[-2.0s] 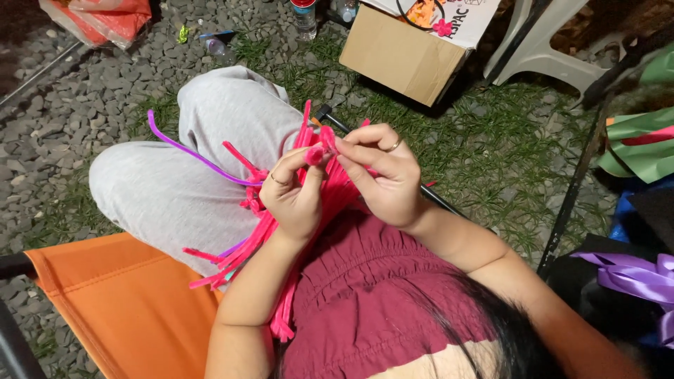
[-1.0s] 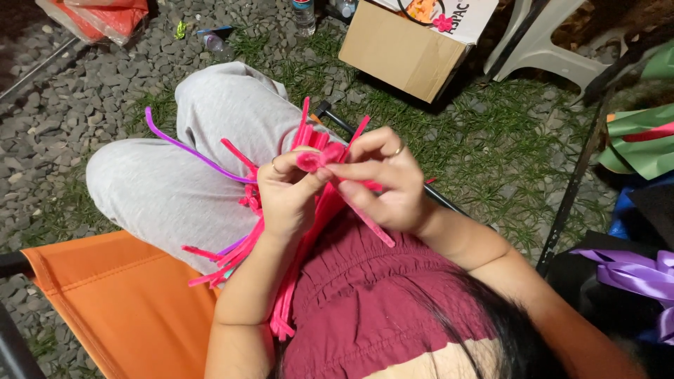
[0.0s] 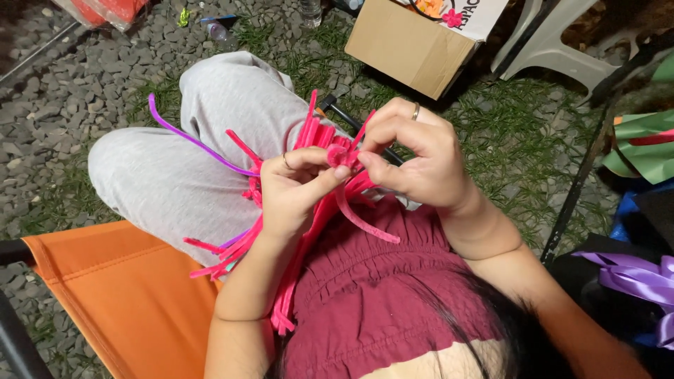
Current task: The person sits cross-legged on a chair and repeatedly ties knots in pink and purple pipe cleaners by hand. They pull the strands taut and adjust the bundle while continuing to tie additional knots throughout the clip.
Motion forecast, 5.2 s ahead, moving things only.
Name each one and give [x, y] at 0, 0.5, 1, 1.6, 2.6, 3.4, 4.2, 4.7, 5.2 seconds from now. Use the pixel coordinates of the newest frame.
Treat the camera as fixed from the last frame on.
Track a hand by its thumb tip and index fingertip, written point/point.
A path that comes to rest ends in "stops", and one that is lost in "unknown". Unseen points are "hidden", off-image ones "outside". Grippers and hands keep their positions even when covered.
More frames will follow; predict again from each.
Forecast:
pink pipe cleaner with flower loops: [342, 159] [334, 160] [347, 182] [334, 162] [323, 173] [330, 125] [323, 122] [314, 127] [310, 127]
left hand: [347, 172]/[338, 162] [342, 167]/[338, 161] [335, 190]/[335, 175] [341, 170]/[337, 171] [321, 177]/[313, 169] [314, 141]/[317, 129] [315, 140]/[317, 129] [313, 134]/[313, 132] [315, 140]/[314, 135]
right hand: [356, 153]/[363, 154] [358, 160]/[339, 171] [346, 166]/[352, 157] [357, 163]/[340, 164] [328, 189]/[320, 164] [338, 124]/[337, 112] [341, 126]/[335, 113] [333, 131]/[325, 116] [332, 138]/[324, 123]

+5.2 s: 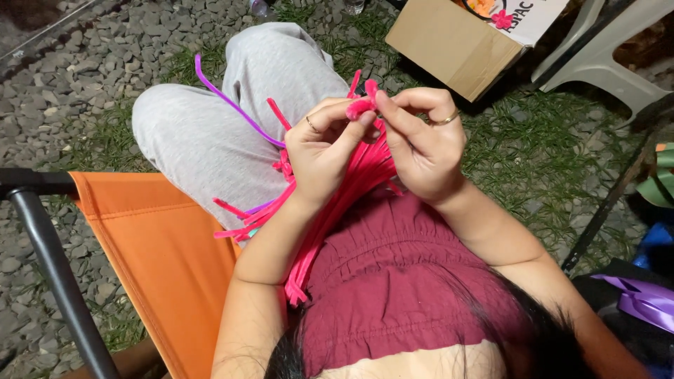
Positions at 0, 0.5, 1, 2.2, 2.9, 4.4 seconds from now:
pink pipe cleaner with flower loops: [365, 101] [366, 103] [380, 128] [403, 169] [408, 179] [377, 112]
left hand: [367, 115]/[366, 110] [368, 114]/[365, 105] [385, 132]/[385, 127] [405, 186]/[409, 170] [413, 185]/[415, 180] [374, 107]/[373, 105]
right hand: [386, 114]/[382, 98] [378, 119]/[377, 112] [391, 115]/[402, 118] [416, 167]/[413, 166] [422, 172]/[417, 172] [389, 133]/[387, 125]

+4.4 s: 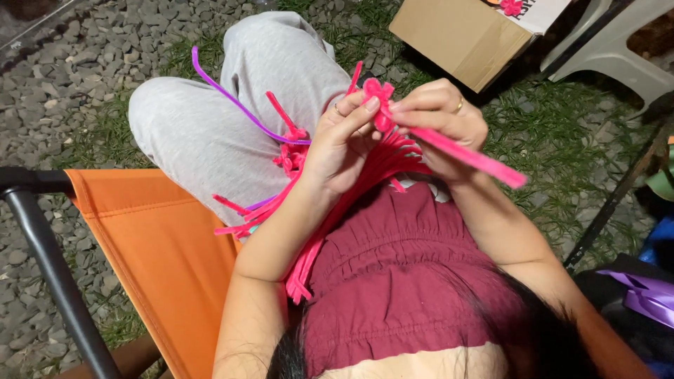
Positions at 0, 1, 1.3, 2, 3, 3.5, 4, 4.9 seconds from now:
pink pipe cleaner with flower loops: [381, 107] [389, 111] [393, 113] [393, 109] [397, 119] [395, 124] [403, 128] [395, 128]
left hand: [378, 102]/[377, 99] [387, 114]/[376, 100] [399, 115]/[390, 100] [403, 136]/[398, 107] [407, 134]/[400, 113] [400, 129]/[393, 111] [404, 129]/[402, 116] [405, 134]/[396, 142]
right hand: [393, 129]/[391, 121] [411, 113]/[423, 95] [400, 120]/[405, 112] [409, 114]/[403, 119] [413, 133]/[417, 127] [415, 130]/[410, 135] [415, 132]/[414, 126] [419, 150]/[411, 139]

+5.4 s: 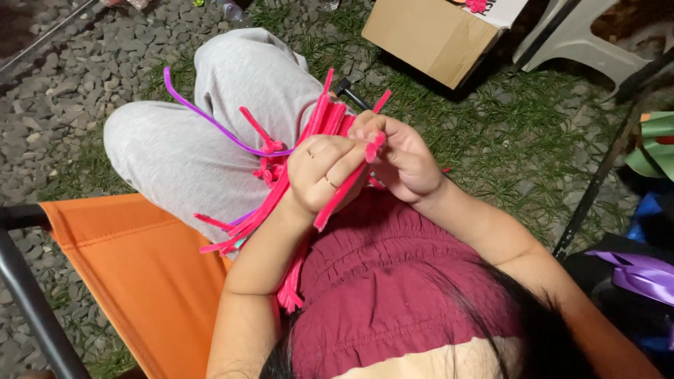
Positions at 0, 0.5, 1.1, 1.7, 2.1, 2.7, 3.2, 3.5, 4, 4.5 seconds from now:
pink pipe cleaner with flower loops: [373, 147] [379, 144] [371, 146] [371, 154] [366, 147] [357, 117] [379, 149] [371, 145] [380, 161] [375, 141]
left hand: [369, 164]/[371, 149] [375, 154]/[377, 149] [377, 153]/[364, 152] [379, 170]/[374, 167] [373, 152]/[360, 157] [359, 121]/[354, 131] [368, 149]/[374, 147] [373, 148]/[371, 148] [381, 172]/[378, 159] [381, 157]/[375, 144]
right hand: [374, 148]/[370, 149] [386, 145]/[384, 143] [366, 156]/[368, 131] [384, 143]/[385, 139] [359, 138]/[357, 127] [382, 112]/[380, 122] [383, 130]/[384, 136] [384, 141]/[383, 134] [379, 148]/[385, 142] [385, 137]/[395, 134]

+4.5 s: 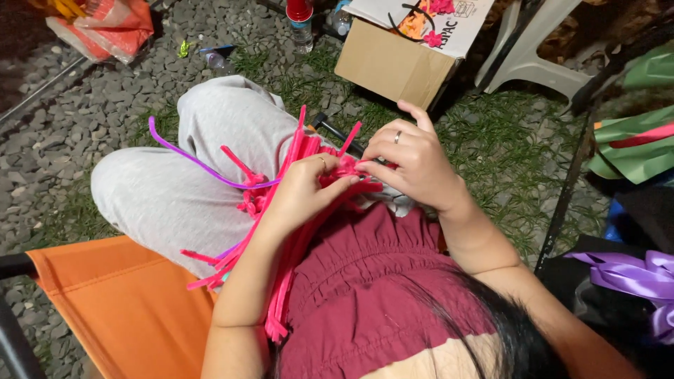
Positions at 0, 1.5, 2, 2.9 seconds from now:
pink pipe cleaner with flower loops: [348, 168] [351, 166] [338, 153] [350, 171]
left hand: [355, 183]/[349, 171] [357, 176]/[353, 161] [343, 161]/[341, 149] [353, 181]/[347, 172]
right hand: [356, 164]/[365, 160] [363, 160]/[367, 160] [356, 156]/[356, 133] [360, 135]/[355, 141]

